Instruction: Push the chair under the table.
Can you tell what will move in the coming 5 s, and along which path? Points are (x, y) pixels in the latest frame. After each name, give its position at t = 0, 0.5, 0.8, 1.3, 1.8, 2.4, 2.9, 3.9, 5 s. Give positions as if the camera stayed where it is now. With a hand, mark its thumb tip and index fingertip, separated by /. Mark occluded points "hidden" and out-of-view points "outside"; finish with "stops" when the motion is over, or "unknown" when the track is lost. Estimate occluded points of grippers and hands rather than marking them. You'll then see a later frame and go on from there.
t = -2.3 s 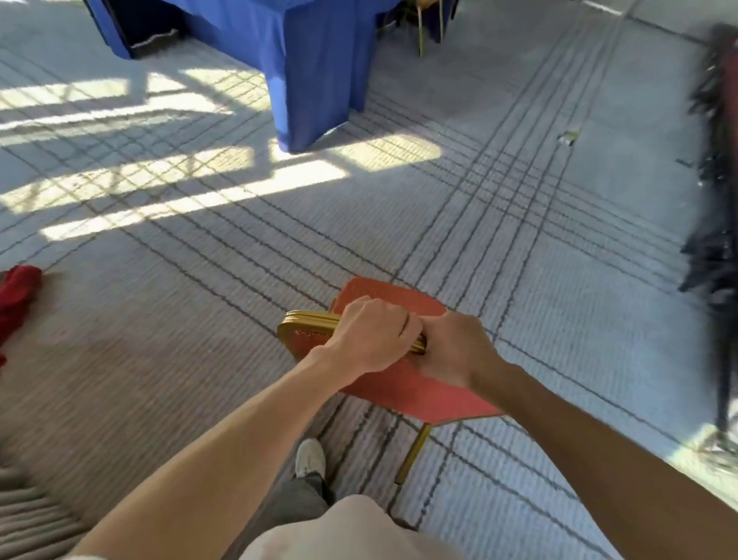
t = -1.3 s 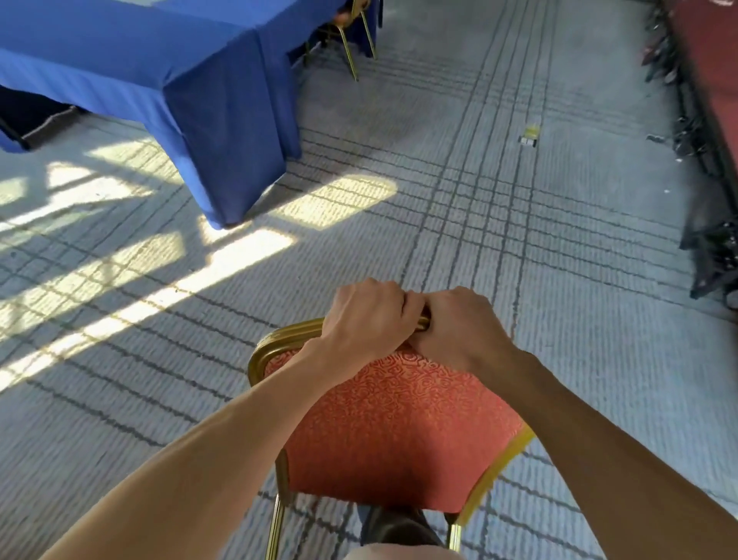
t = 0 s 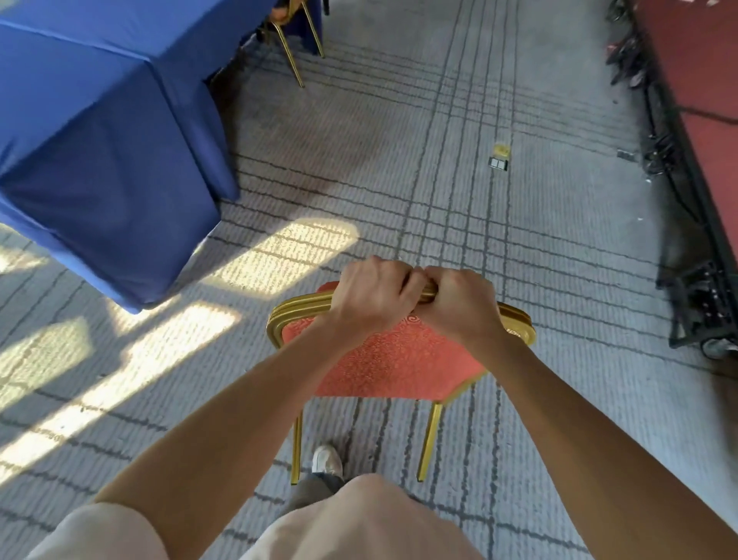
red banquet chair with gold frame: (386, 364) (395, 242) (403, 160) (403, 70) (398, 38) outside outside outside outside
left hand: (418, 268)/(399, 294) (411, 144)/(395, 159) (414, 69)/(397, 89) (407, 19)/(396, 37) outside/(407, 6) outside outside outside outside
right hand: (413, 290)/(426, 300) (412, 164)/(419, 169) (409, 96)/(419, 104) (407, 43)/(416, 48) (403, 22)/(407, 19) outside outside outside outside

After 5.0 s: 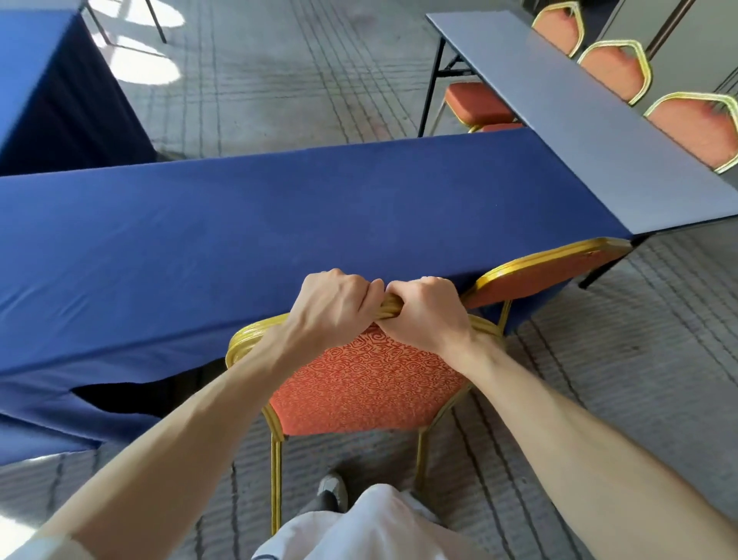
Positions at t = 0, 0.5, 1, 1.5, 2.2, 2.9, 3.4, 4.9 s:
red banquet chair with gold frame: (363, 387) (407, 382) (402, 417) (402, 425) (416, 317) (405, 303) (407, 287) hidden
left hand: (373, 282)/(348, 301) (365, 298)/(351, 336) (378, 324)/(360, 366) (393, 337)/(371, 374) (403, 280)/(389, 305) (395, 268)/(382, 290) (390, 266)/(380, 286) unknown
right hand: (375, 298)/(398, 313) (380, 327)/(406, 328) (387, 352)/(403, 355) (398, 360)/(418, 366) (411, 301)/(416, 302) (404, 288)/(409, 288) (409, 287)/(408, 282) outside

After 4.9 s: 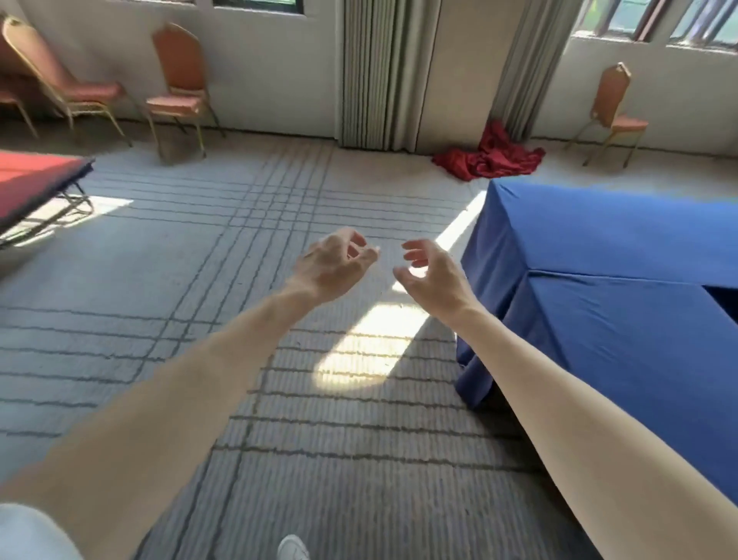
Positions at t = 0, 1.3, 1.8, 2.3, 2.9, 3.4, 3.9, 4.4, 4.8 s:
left hand: (378, 245)/(368, 243) (49, 10)/(46, 20) (36, 5)/(36, 13) (38, 0)/(37, 6) outside outside outside outside (137, 6)/(140, 9)
right hand: (393, 266)/(402, 247) (91, 26)/(91, 20) (73, 18)/(75, 13) (70, 13)/(72, 10) (82, 8)/(85, 6) (95, 9)/(100, 8) (109, 5)/(115, 5) (127, 7)/(135, 10) (149, 13)/(157, 19)

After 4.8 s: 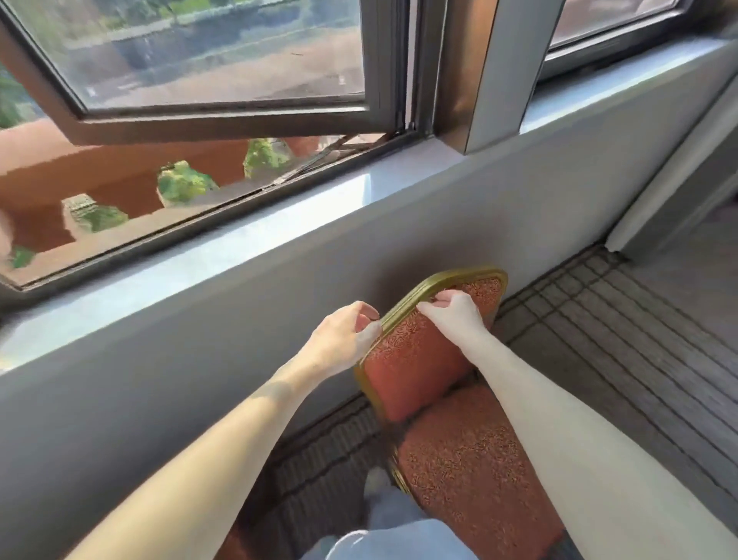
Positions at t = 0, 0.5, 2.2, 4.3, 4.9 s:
red banquet chair with gold frame: (429, 375) (421, 384) (540, 558) outside outside
left hand: (380, 320)/(378, 316) (414, 274)/(413, 279) outside unknown
right hand: (418, 303)/(433, 298) (415, 278)/(433, 291) outside outside unknown

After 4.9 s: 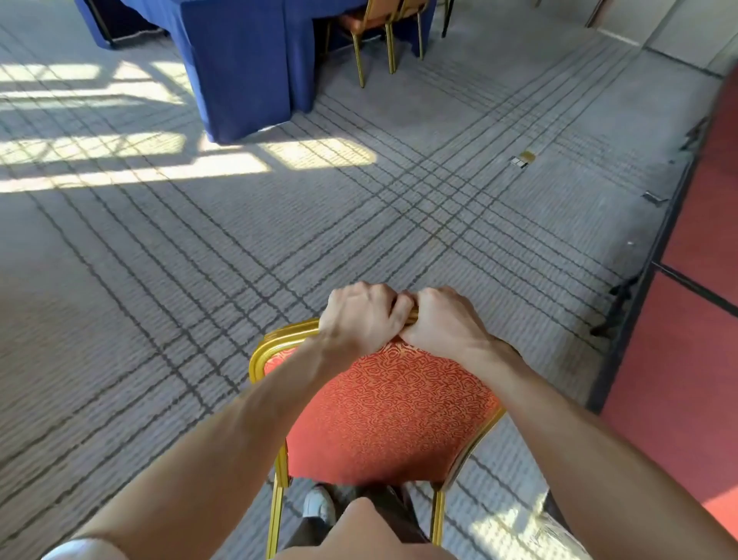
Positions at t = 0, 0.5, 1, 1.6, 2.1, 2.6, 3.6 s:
red banquet chair with gold frame: (381, 416) (410, 260) (421, 199) (421, 116) (414, 80) (415, 42) (410, 10)
left hand: (403, 293)/(372, 315) (419, 164)/(396, 183) (423, 167)/(408, 184) (428, 62)/(412, 83) (422, 25)/(408, 47) outside/(403, 11) outside
right hand: (394, 324)/(409, 316) (413, 190)/(425, 186) (425, 175)/(426, 177) (423, 81)/(427, 84) (416, 45)/(422, 48) (415, 5)/(421, 8) outside

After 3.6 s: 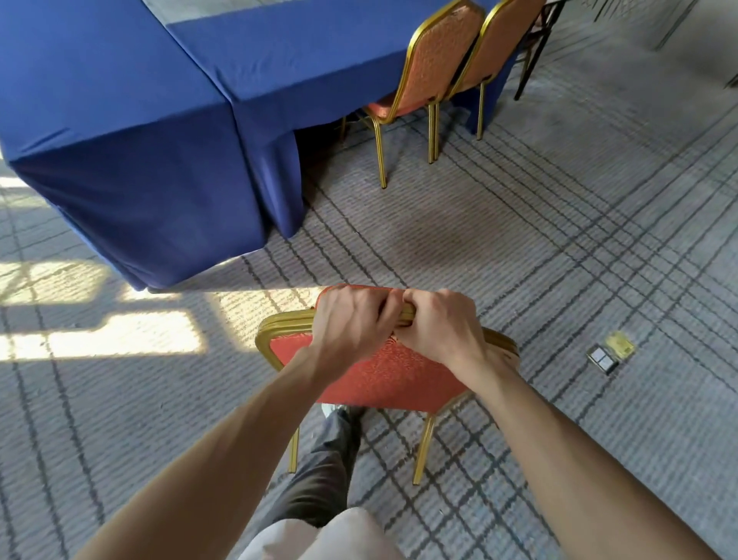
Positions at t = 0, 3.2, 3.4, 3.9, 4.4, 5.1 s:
red banquet chair with gold frame: (381, 379) (356, 116) (356, 122) (355, 109) (358, 115) (349, 111)
left hand: (399, 287)/(379, 309) outside outside/(347, 8) outside (347, 3)/(344, 17) (338, 12)/(339, 30)
right hand: (389, 319)/(401, 313) outside (359, 11)/(367, 10) outside (354, 18)/(361, 18) (352, 24)/(353, 21)

